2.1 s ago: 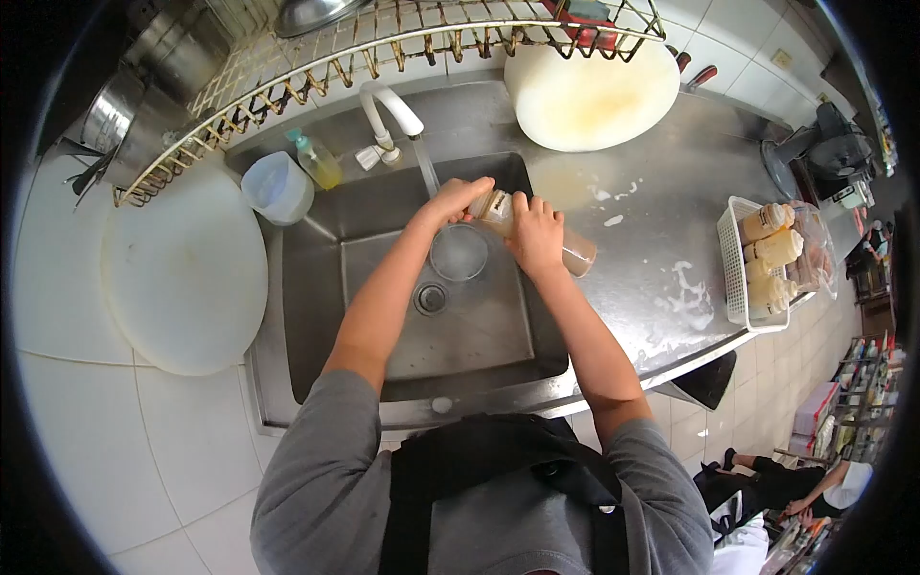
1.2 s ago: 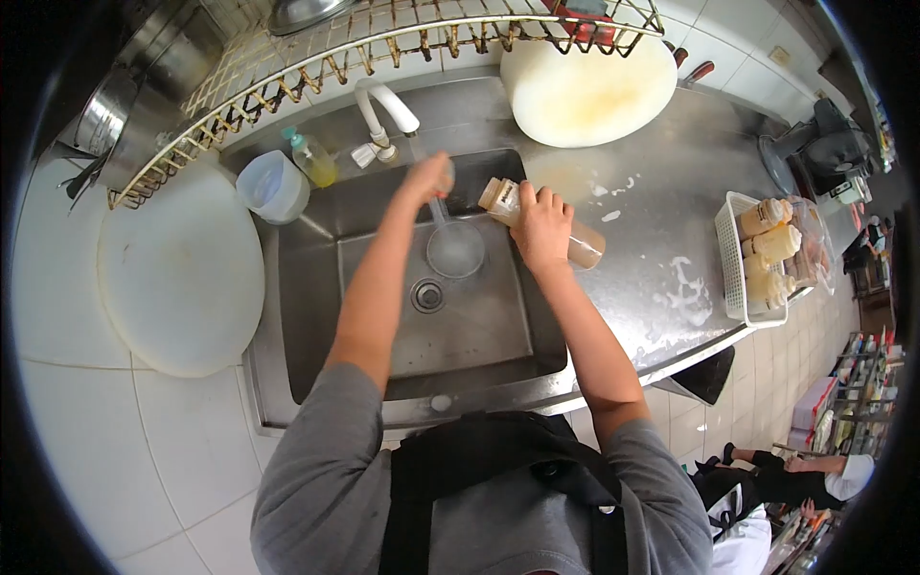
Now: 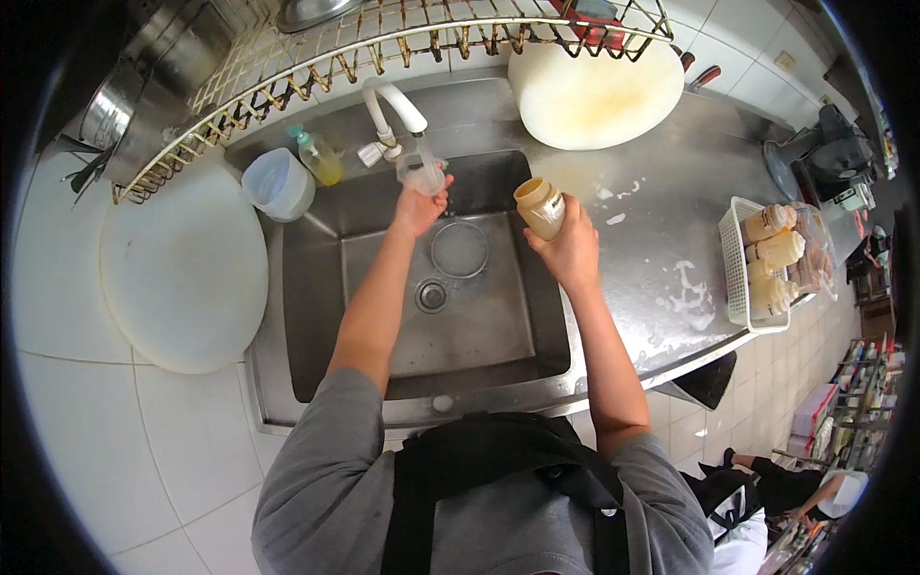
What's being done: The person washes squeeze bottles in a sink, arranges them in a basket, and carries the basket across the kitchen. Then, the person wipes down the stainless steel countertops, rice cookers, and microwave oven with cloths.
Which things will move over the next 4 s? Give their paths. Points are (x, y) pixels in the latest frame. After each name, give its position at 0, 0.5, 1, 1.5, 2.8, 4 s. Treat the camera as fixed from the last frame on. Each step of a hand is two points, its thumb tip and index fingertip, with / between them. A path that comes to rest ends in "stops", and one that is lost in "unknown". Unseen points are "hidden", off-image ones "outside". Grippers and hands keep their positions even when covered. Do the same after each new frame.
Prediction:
squeeze bottle of tan sauce: (553, 226) (572, 228) (587, 240) (549, 271) (513, 281) (505, 273)
translucent bottle cap: (421, 175) (434, 182) (442, 178) (500, 235) (500, 209) (489, 204)
left hand: (413, 167)/(434, 163) (414, 171)/(441, 167) (431, 168)/(441, 165) (506, 252)/(506, 221) (517, 215)/(489, 149) (512, 209)/(506, 177)
right hand: (533, 231)/(564, 196) (548, 233)/(584, 204) (563, 239)/(601, 220) (529, 277)/(547, 240) (488, 275)/(507, 236) (481, 264)/(492, 229)

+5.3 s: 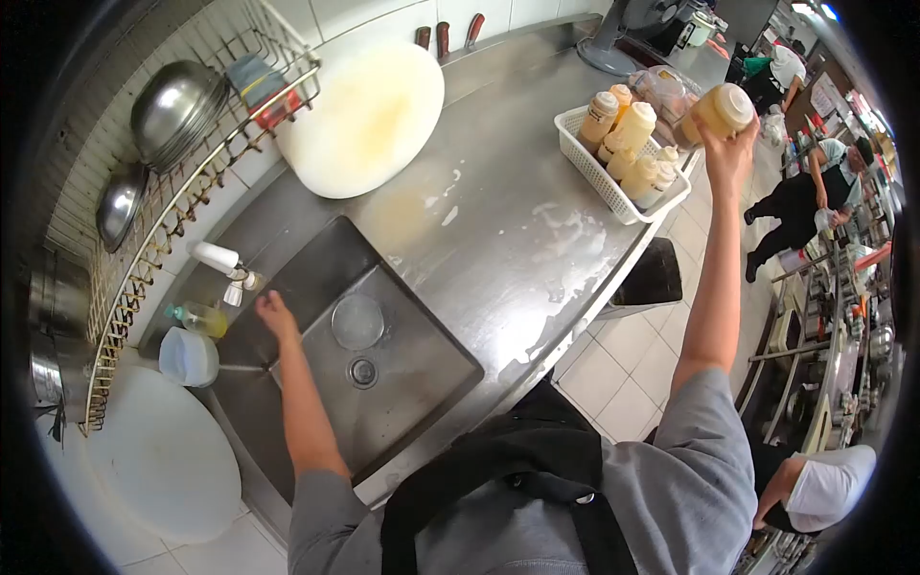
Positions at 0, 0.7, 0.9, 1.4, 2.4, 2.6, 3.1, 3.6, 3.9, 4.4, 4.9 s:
squeeze bottle of tan sauce: (712, 118) (655, 143) (655, 143) (665, 136) (761, 193) (781, 180) (794, 172) (794, 159) (786, 137) (783, 118) (773, 90)
translucent bottle cap: (733, 105) (664, 130) (664, 130) (671, 123) (768, 183) (788, 173) (799, 166) (798, 154) (790, 132) (786, 113) (776, 86)
white plastic basket of squeeze bottles: (622, 158) (622, 158) (622, 158) (636, 166) (748, 230) (768, 216) (786, 201) (786, 183) (780, 160) (780, 138) (771, 107)
left hand: (273, 293)/(266, 294) (573, 184)/(571, 182) (566, 162)/(566, 161) (577, 128)/(576, 126) (718, 215)/(717, 211) (736, 198)/(729, 185) (756, 181)/(753, 175) (768, 166)/(769, 167) (761, 142)/(762, 144) (761, 125)/(762, 125) (760, 98)/(760, 97)
right hand: (695, 114)/(736, 102) (691, 143)/(698, 143) (673, 201)/(670, 216) (685, 198)/(682, 201) (778, 250)/(776, 247) (799, 237)/(796, 233) (813, 224)/(811, 222) (807, 205)/(805, 203) (800, 176)/(798, 176) (800, 152)/(799, 152) (787, 118)/(786, 118)

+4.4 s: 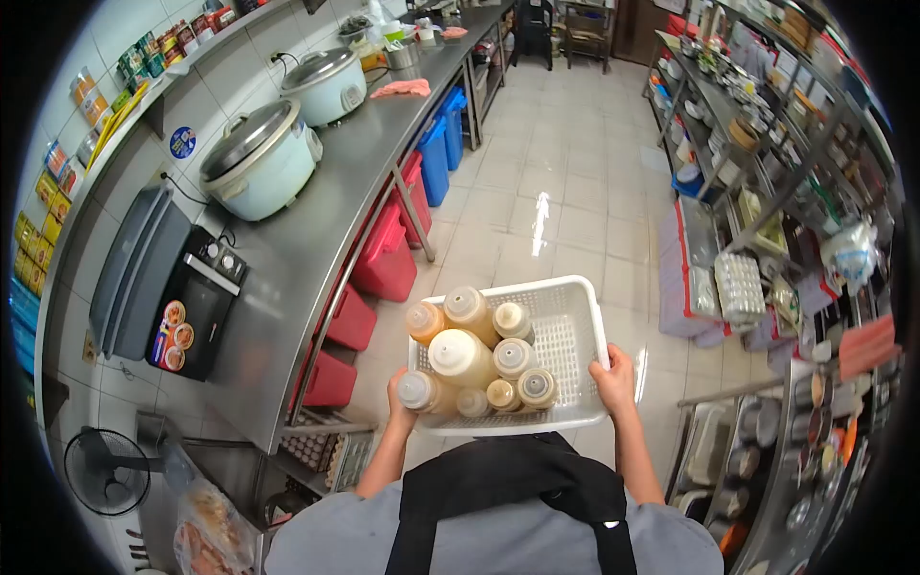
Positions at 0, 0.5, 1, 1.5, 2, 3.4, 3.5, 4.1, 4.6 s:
squeeze bottle of tan sauce: (471, 315) (472, 133) (497, 61) (466, 34) (456, 20) (432, 46) (435, 43) (439, 35) (448, 30)
translucent bottle cap: (463, 303) (467, 120) (494, 51) (462, 27) (453, 15) (429, 41) (431, 38) (436, 30) (446, 26)
white plastic basket of squeeze bottles: (506, 356) (499, 180) (517, 95) (484, 59) (472, 41) (454, 65) (454, 63) (454, 55) (461, 48)
pink cloth: (454, 32) (454, 32) (454, 32) (454, 32) (454, 32) (461, 26) (473, 22) stops
left hand: (415, 378)/(418, 377) (437, 216)/(437, 215) (470, 119)/(470, 118) (452, 83)/(451, 84) (448, 59)/(445, 60) (452, 56)/(442, 61) (457, 53)/(448, 58) (462, 47)/(454, 51) (473, 41)/(467, 45)
right hand: (596, 365)/(595, 359) (566, 178)/(564, 177) (567, 95)/(566, 96) (517, 50)/(520, 52) (494, 28)/(498, 34) (460, 26)/(457, 24) (471, 23)/(468, 20) (481, 20)/(474, 19) (471, 20)/(468, 17)

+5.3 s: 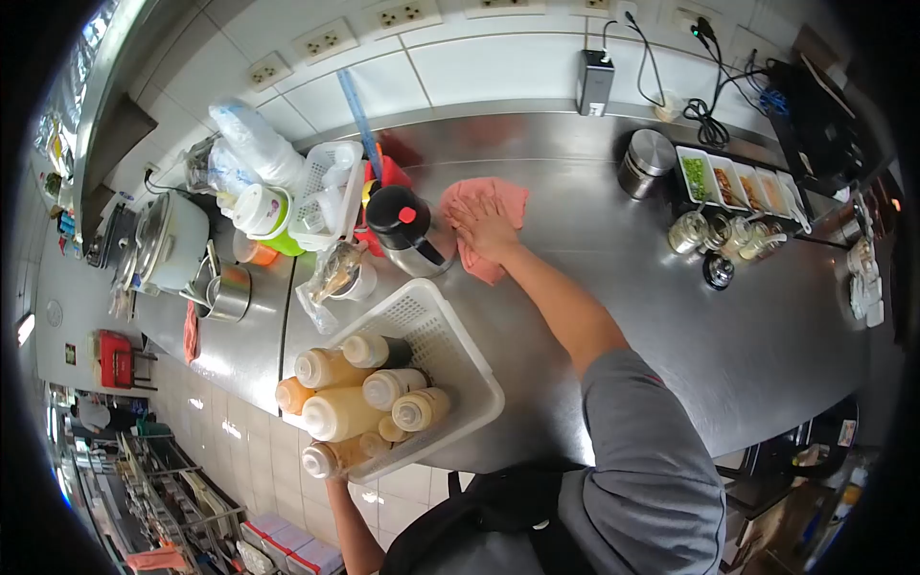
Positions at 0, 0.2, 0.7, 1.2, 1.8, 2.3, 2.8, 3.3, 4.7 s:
squeeze bottle of tan sauce: (329, 369) (348, 357) (493, 316) (581, 218) (555, 141) stops
translucent bottle cap: (312, 368) (330, 356) (489, 317) (586, 206) (557, 126) stops
white plastic basket of squeeze bottles: (407, 381) (430, 375) (531, 358) (561, 274) (539, 197) stops
pink cloth: (484, 221) (585, 232) (681, 377) (681, 377) (681, 377) (664, 377) (332, 368) (420, 448) (760, 384)
left hand: (338, 449)/(319, 433) (359, 444)/(338, 427) (444, 387)/(438, 381) (453, 320)/(453, 320) (491, 252)/(490, 249) (515, 376)/(513, 376) (367, 490)/(365, 486) (396, 510)/(396, 507) (623, 439)/(619, 438)
right hand: (467, 225)/(465, 201) (567, 230)/(572, 205) (634, 393)/(623, 394) (639, 327)/(616, 323) (621, 235)/(596, 243) (659, 351)/(688, 335) (306, 368)/(311, 348) (407, 465)/(390, 444) (740, 387)/(751, 367)

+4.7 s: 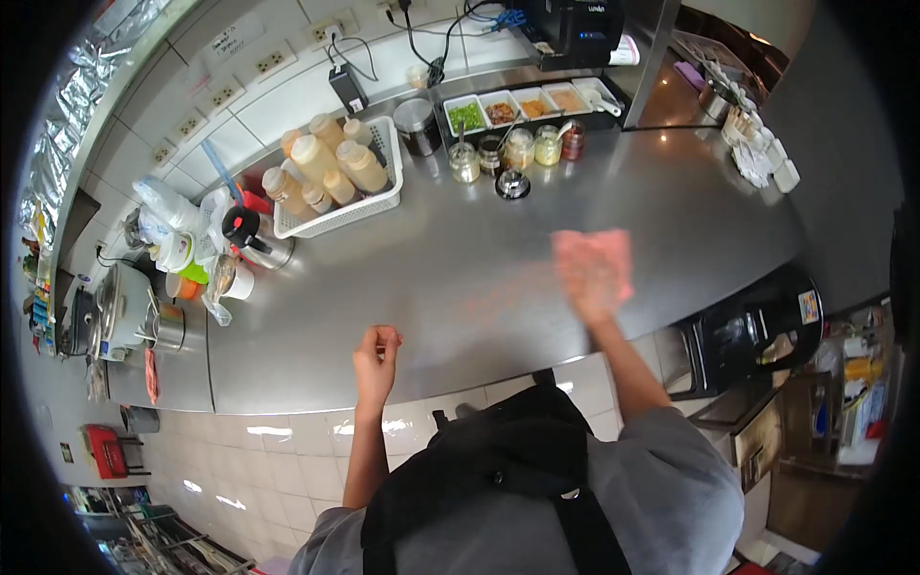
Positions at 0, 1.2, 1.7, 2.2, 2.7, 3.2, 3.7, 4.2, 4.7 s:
pink cloth: (592, 266) (503, 280) (424, 323) (269, 370) (196, 389) (178, 380) (186, 324) (179, 320) (171, 312)
steel pot with utensils: (164, 325) (164, 325) (164, 325) (164, 325) (164, 325) (164, 325) (164, 325) (155, 345) (127, 374)
left hand: (396, 332)/(395, 333) (514, 292)/(516, 274) (392, 380)/(360, 362) (290, 505)/(282, 501) (234, 503)/(224, 501) (190, 485)/(184, 480) (147, 350)/(151, 345) (151, 366)/(159, 364) (129, 394)/(135, 390)
right hand: (572, 278)/(574, 253) (533, 198)/(500, 200) (415, 339)/(404, 308) unknown

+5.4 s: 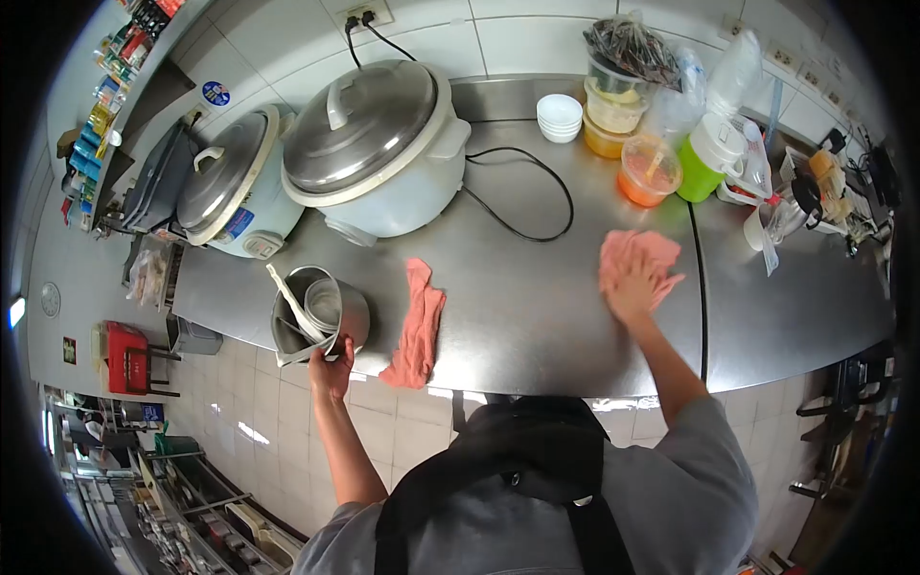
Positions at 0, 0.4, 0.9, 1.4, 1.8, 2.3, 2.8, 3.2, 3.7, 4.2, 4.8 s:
pink cloth: (638, 266) (564, 279) (463, 174) (478, 215) (517, 143) (423, 136) (476, 203) (522, 113) (409, 139) (546, 135) (657, 155)
steel pot with utensils: (319, 315) (302, 295) stops
large rice cooker with steel lid: (374, 151) (374, 151) (374, 151) (374, 151) (374, 151) (374, 151) (389, 160) (404, 156) (404, 157) (425, 165) (512, 205)
left hand: (323, 344)/(339, 334) (331, 318)/(340, 315) (423, 333)/(412, 312) (373, 297)/(363, 281) (282, 196)/(289, 194) (291, 181)/(291, 186) (280, 162)/(297, 159) (289, 151)/(302, 147) (299, 147)/(305, 145) (310, 183)/(312, 183) (426, 304)/(423, 280)
right hand: (601, 288)/(596, 262) (543, 275)/(532, 267) (450, 131)/(458, 139) (465, 171)/(475, 181) (481, 117)/(487, 129) (413, 136)/(412, 144) (482, 158)/(485, 162) (504, 78)/(504, 87) (426, 155)/(416, 138) (535, 97)/(532, 109) (637, 120)/(642, 110)

